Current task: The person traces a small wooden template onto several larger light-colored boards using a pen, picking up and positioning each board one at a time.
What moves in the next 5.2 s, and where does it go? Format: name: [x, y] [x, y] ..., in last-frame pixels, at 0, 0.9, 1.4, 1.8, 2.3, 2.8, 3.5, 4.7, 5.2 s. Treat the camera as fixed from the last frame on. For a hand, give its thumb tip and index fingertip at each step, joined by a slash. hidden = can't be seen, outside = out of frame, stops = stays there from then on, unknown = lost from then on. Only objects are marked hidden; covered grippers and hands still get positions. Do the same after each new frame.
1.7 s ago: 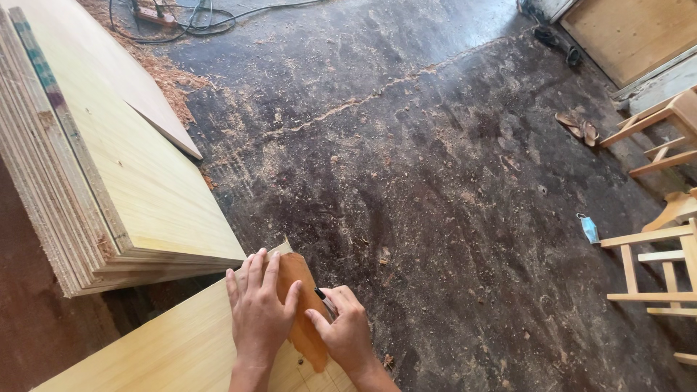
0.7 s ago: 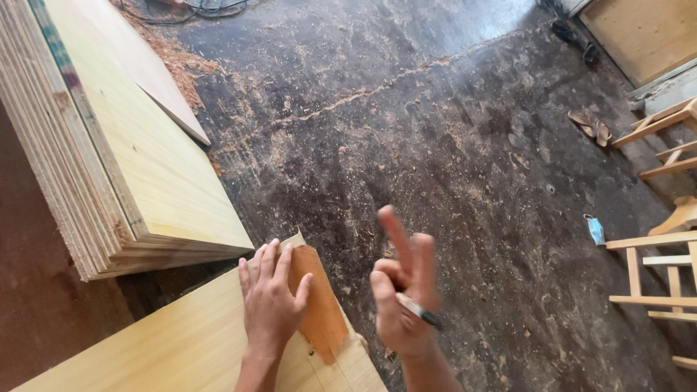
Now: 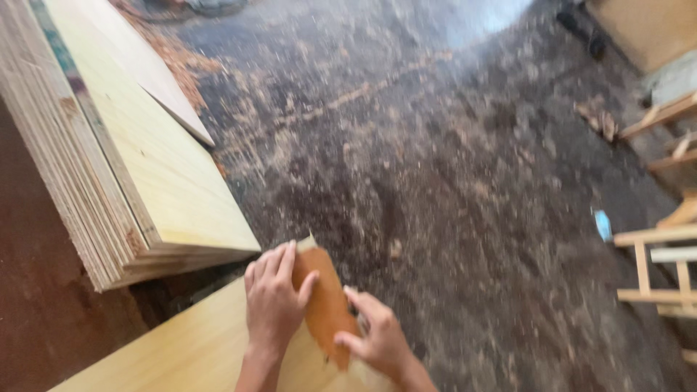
small orange-brown wooden template: [326, 304] [325, 305] [325, 305] [324, 301] [323, 300] [325, 303] [322, 296] [316, 291] [315, 289]
clear pen with black cap: [355, 313] [371, 342] [375, 342] [377, 341] [376, 344] [377, 348] [371, 347] [372, 357] [374, 359]
left hand: [314, 278]/[290, 245] [306, 278]/[287, 248] [306, 278]/[287, 249] [305, 278]/[287, 249] [306, 277]/[288, 247] [305, 279]/[288, 249] [296, 277]/[284, 252] [293, 278]/[282, 255] [293, 280]/[282, 257]
right hand: [336, 339]/[346, 290] [346, 361]/[354, 308] [351, 352]/[353, 309] [356, 347]/[355, 308] [357, 345]/[356, 309] [360, 348]/[357, 312] [358, 342]/[355, 309] stops

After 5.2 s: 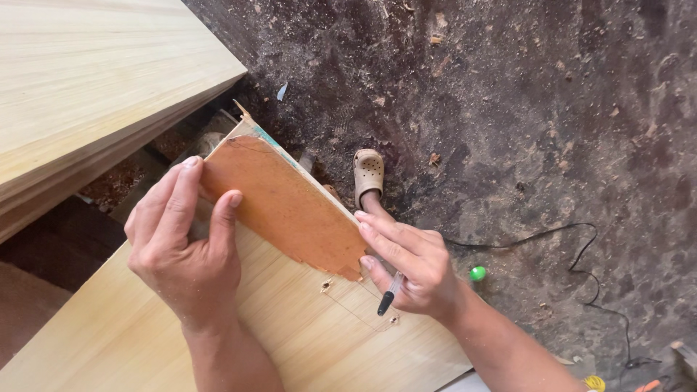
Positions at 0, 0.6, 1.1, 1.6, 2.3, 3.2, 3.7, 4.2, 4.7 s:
small orange-brown wooden template: [282, 204] [283, 202] [282, 201] [285, 204] [281, 212] [284, 208] [284, 208] [283, 216] [279, 221]
clear pen with black cap: [390, 295] [396, 299] [395, 296] [397, 294] [403, 287] [398, 282] [471, 197] [307, 86] [264, 89]
left hand: [240, 193]/[198, 167] [239, 192]/[198, 166] [239, 191]/[199, 166] [239, 189]/[198, 167] [229, 192]/[185, 167] [229, 187]/[208, 157] [281, 196]/[207, 152] [281, 202]/[202, 154] [281, 205]/[200, 158]
right hand: [366, 255]/[363, 225] [367, 249]/[365, 223] [367, 247]/[365, 223] [367, 248]/[365, 224] [366, 246]/[360, 223] [361, 242]/[355, 221] [430, 179]/[389, 174] [249, 121]/[243, 113] [213, 127]/[213, 120]

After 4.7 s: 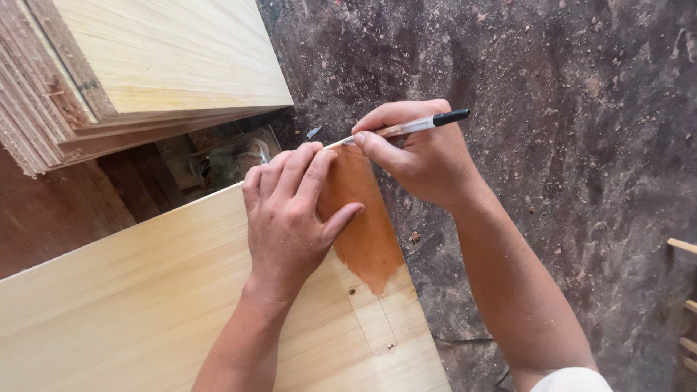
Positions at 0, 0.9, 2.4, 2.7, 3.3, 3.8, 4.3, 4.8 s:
small orange-brown wooden template: [362, 221] [361, 221] outside outside outside [426, 389] outside outside
clear pen with black cap: [407, 127] [435, 127] outside outside outside outside outside outside
left hand: [364, 210]/[328, 153] [363, 212]/[329, 154] [388, 222]/[402, 205] [382, 241]/[403, 224] [418, 388]/[454, 367] [432, 369]/[448, 359] stops
right hand: [359, 136]/[356, 132] [393, 146]/[390, 152] outside outside outside outside outside outside

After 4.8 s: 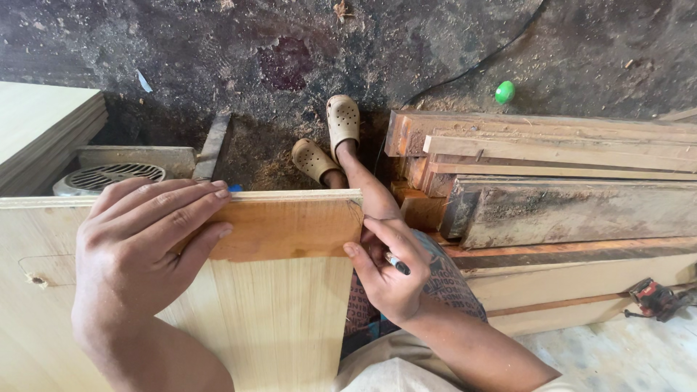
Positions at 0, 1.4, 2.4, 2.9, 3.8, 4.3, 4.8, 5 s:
small orange-brown wooden template: [281, 230] [280, 228] [278, 233] [290, 232] [283, 230] [307, 231] stops
clear pen with black cap: [395, 262] [389, 285] [391, 283] [392, 281] [396, 279] stops
left hand: [228, 218]/[223, 194] [227, 216]/[221, 195] [226, 227]/[234, 153] [264, 228]/[264, 169] [235, 219]/[230, 190] [296, 224]/[314, 187] [298, 229]/[326, 195] [296, 231]/[326, 195]
right hand: [349, 240]/[367, 217] [350, 248]/[363, 228] stops

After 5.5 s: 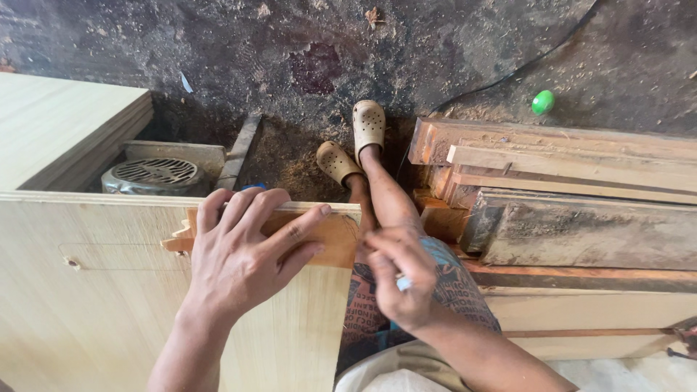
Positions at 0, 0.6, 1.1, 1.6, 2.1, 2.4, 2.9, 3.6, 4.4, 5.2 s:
small orange-brown wooden template: [294, 236] [284, 236] [290, 234] [285, 236] [283, 237] [285, 234] [256, 243] outside outside outside
clear pen with black cap: [403, 283] [424, 252] [445, 212] [404, 251] [428, 263] [402, 250] [448, 267] [241, 383] outside outside
left hand: [319, 247]/[324, 208] [308, 241]/[309, 203] [310, 240]/[310, 202] [308, 240]/[308, 202] [306, 242]/[307, 205] [308, 241]/[310, 202] [274, 245]/[250, 213] outside outside outside
right hand: [373, 249]/[369, 235] [389, 235]/[376, 215] [410, 199]/[402, 187] [365, 229]/[355, 215] [384, 238]/[374, 228] [364, 229]/[352, 214] [399, 250]/[390, 236] [241, 381]/[212, 371] outside outside

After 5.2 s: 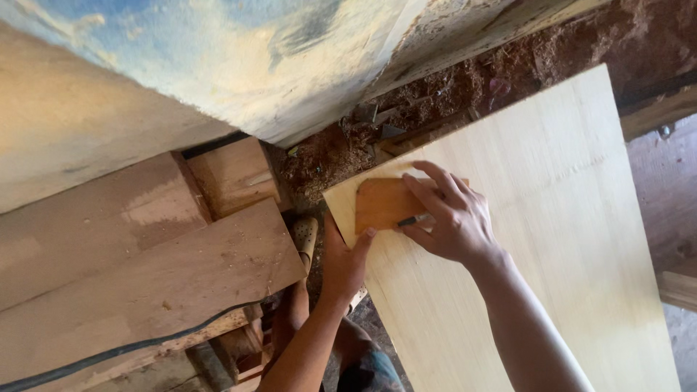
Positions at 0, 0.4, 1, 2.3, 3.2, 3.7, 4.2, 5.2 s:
small orange-brown wooden template: [401, 203] [373, 203] [385, 191] [380, 192] [387, 189] stops
clear pen with black cap: [413, 220] [385, 227] [436, 172] [436, 178] [451, 168] stops
left hand: [369, 228]/[341, 200] [344, 229]/[318, 202] [350, 234]/[328, 210] [348, 235]/[331, 215] [348, 238]/[333, 218] stops
right hand: [400, 226]/[407, 179] [379, 217]/[369, 185] [408, 167]/[410, 145] [409, 165]/[408, 148] [429, 152]/[425, 139] [436, 149]/[428, 139] [435, 147]/[427, 139] [423, 162]/[425, 143]

